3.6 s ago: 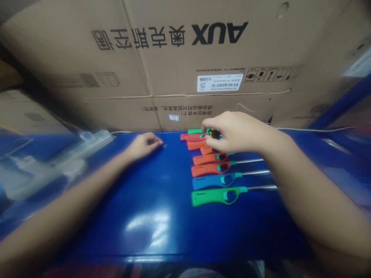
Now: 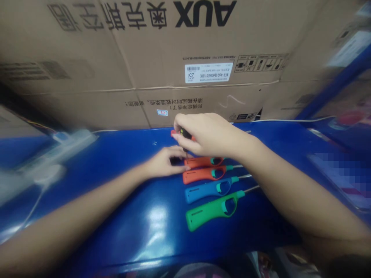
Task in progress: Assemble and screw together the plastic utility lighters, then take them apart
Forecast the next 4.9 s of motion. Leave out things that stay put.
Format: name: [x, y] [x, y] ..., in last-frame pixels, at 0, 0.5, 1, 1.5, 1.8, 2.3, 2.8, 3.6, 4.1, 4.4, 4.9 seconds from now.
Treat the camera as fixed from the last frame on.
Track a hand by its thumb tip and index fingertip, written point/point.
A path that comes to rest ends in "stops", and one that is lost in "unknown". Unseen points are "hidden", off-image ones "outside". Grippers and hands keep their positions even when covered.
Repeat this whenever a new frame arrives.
left hand: [189, 169]/[193, 160] [189, 168]/[191, 161] [189, 168]/[191, 161] [189, 169]/[191, 161] [189, 169]/[189, 163] stops

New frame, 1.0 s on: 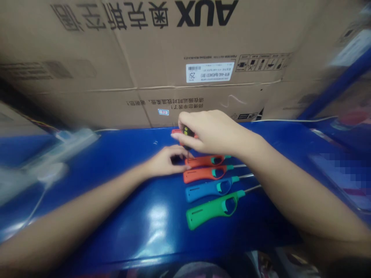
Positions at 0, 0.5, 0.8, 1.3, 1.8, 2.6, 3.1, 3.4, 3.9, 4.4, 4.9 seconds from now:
right hand: [181, 134]/[181, 127] [183, 134]/[182, 129] [183, 135]/[182, 128] [182, 135]/[183, 129] [181, 137]/[182, 130] [182, 136]/[181, 132] [180, 138]/[183, 129] [183, 137]/[183, 127] [183, 140]/[182, 129] [183, 139]/[180, 127] [185, 141]/[181, 129]

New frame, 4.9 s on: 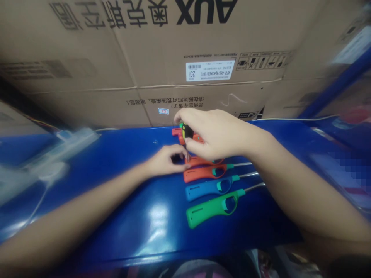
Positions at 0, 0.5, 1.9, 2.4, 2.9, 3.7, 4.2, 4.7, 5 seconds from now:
black and yellow screwdriver: [187, 135] [213, 129] [218, 133] [224, 124] [240, 141] [236, 145] stops
green utility lighter: [214, 207] [214, 207] [214, 207] [214, 207] [218, 205] [208, 195] [205, 190] [206, 184] [206, 181]
blue utility lighter: [211, 188] [211, 188] [211, 188] [211, 188] [211, 188] [206, 183] [205, 180] [202, 174] [205, 171]
orange utility lighter: [208, 173] [208, 173] [208, 173] [208, 173] [213, 172] [207, 173] [204, 171] [199, 167] [189, 174]
orange utility lighter: [204, 161] [206, 160] [207, 162] [207, 162] [207, 162] [209, 164] [205, 166] [195, 168] [190, 168]
left hand: [190, 166]/[187, 162] [189, 161]/[189, 162] [158, 135]/[154, 139] [158, 135]/[158, 138] [202, 227]/[210, 163] [195, 203]/[207, 163] [202, 195]/[206, 165] [209, 194]/[206, 169] [201, 148]/[199, 141]
right hand: [185, 140]/[181, 128] [208, 129]/[212, 127] [214, 136]/[221, 137] [220, 122]/[225, 123] [243, 144]/[241, 143] [227, 208]/[202, 158] [217, 193]/[203, 162] [217, 186]/[207, 173] [223, 183]/[212, 172]

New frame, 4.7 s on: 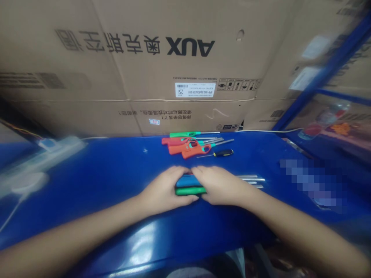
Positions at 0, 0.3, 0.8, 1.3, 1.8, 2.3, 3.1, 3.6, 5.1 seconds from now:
black and yellow screwdriver: [219, 154] [219, 154] [219, 154] [219, 154] [219, 154] [219, 154] [242, 188] [205, 163] [226, 178]
green utility lighter: [193, 191] [193, 188] [195, 189] [207, 151] [184, 139] [182, 145] [185, 145] stops
blue utility lighter: [189, 181] [192, 178] [194, 179] [210, 141] [186, 135] [185, 139] [190, 139] stops
orange utility lighter: [187, 175] [177, 182] [179, 184] [194, 143] [173, 138] stops
orange utility lighter: [181, 175] [176, 175] [179, 176] [195, 138] [174, 134] [176, 135] [181, 135] stops
orange utility lighter: [196, 151] [196, 151] [196, 152] [195, 169] [208, 191] [209, 193] [207, 192] [207, 192] [206, 196]
orange utility lighter: [180, 148] [180, 148] [187, 157] [193, 167] [201, 178] [202, 179] [191, 184] stops
red utility lighter: [177, 144] [177, 144] [177, 144] [177, 144] [177, 144] [177, 144] [177, 144] [186, 172] [190, 172]
red utility lighter: [170, 141] [170, 141] [165, 141] [163, 149] [166, 163] [165, 163] [175, 162] [175, 162] [183, 163]
green utility lighter: [184, 134] [184, 134] [193, 134] [190, 143] [187, 155] stops
left hand: [195, 200]/[192, 176] [187, 156]/[186, 151] [202, 147]/[192, 132] [203, 163]/[198, 147] [212, 187]/[204, 158] [213, 187]/[201, 156] [176, 193]/[178, 187] [174, 193]/[180, 179] [178, 185]/[169, 158]
right hand: [203, 192]/[194, 180] [208, 189]/[198, 179] [209, 191]/[199, 179] [214, 159]/[207, 149] [190, 146]/[187, 138] [184, 143]/[184, 129] [238, 191]/[237, 193] [202, 167]/[203, 167] [228, 196]/[225, 188]

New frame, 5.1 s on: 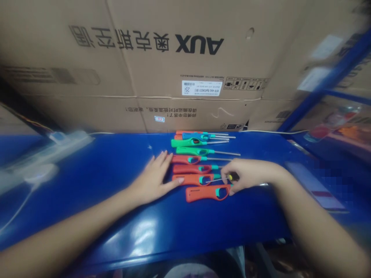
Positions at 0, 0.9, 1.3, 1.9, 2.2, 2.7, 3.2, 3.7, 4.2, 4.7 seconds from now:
black and yellow screwdriver: [229, 177] [214, 156] [211, 157] [211, 156] [217, 156] [218, 153] [224, 171] [208, 145] [182, 163] [183, 164]
orange utility lighter: [209, 193] [201, 200] [200, 197] [200, 192] [199, 191] [202, 190] [199, 188] [199, 189] stops
orange utility lighter: [194, 179] [194, 182] [194, 181] [194, 179] [195, 179] [198, 177] [197, 175] [187, 176] stops
left hand: [182, 181]/[173, 155] [186, 207]/[191, 169] [185, 201]/[194, 170] [184, 190]/[192, 168] [186, 204]/[197, 176] [186, 198]/[204, 185] [188, 196]/[195, 182] [184, 195]/[187, 185] [185, 197]/[184, 189] [186, 196]/[188, 187]
right hand: [231, 194]/[228, 186] [206, 159]/[204, 153] [204, 159]/[201, 152] [206, 157]/[201, 145] [216, 158]/[211, 153] [217, 157]/[212, 155] [220, 184]/[215, 175] [198, 142]/[200, 137] [177, 156]/[178, 157] [172, 162]/[179, 159]

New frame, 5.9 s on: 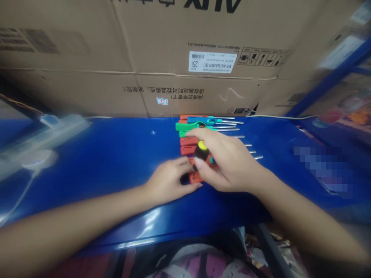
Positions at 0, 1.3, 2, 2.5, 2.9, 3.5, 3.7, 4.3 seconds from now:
black and yellow screwdriver: [201, 154] [208, 154] [209, 153] [210, 151] [206, 151] [206, 151] [210, 150] [210, 150]
orange utility lighter: [198, 177] [202, 177] stops
right hand: [195, 159]/[187, 141] [198, 156]/[193, 139] [203, 154]/[199, 145] [203, 150]/[197, 142] [203, 154]/[195, 141] [204, 154]/[193, 126] [204, 151]/[194, 129] [203, 153]/[198, 139]

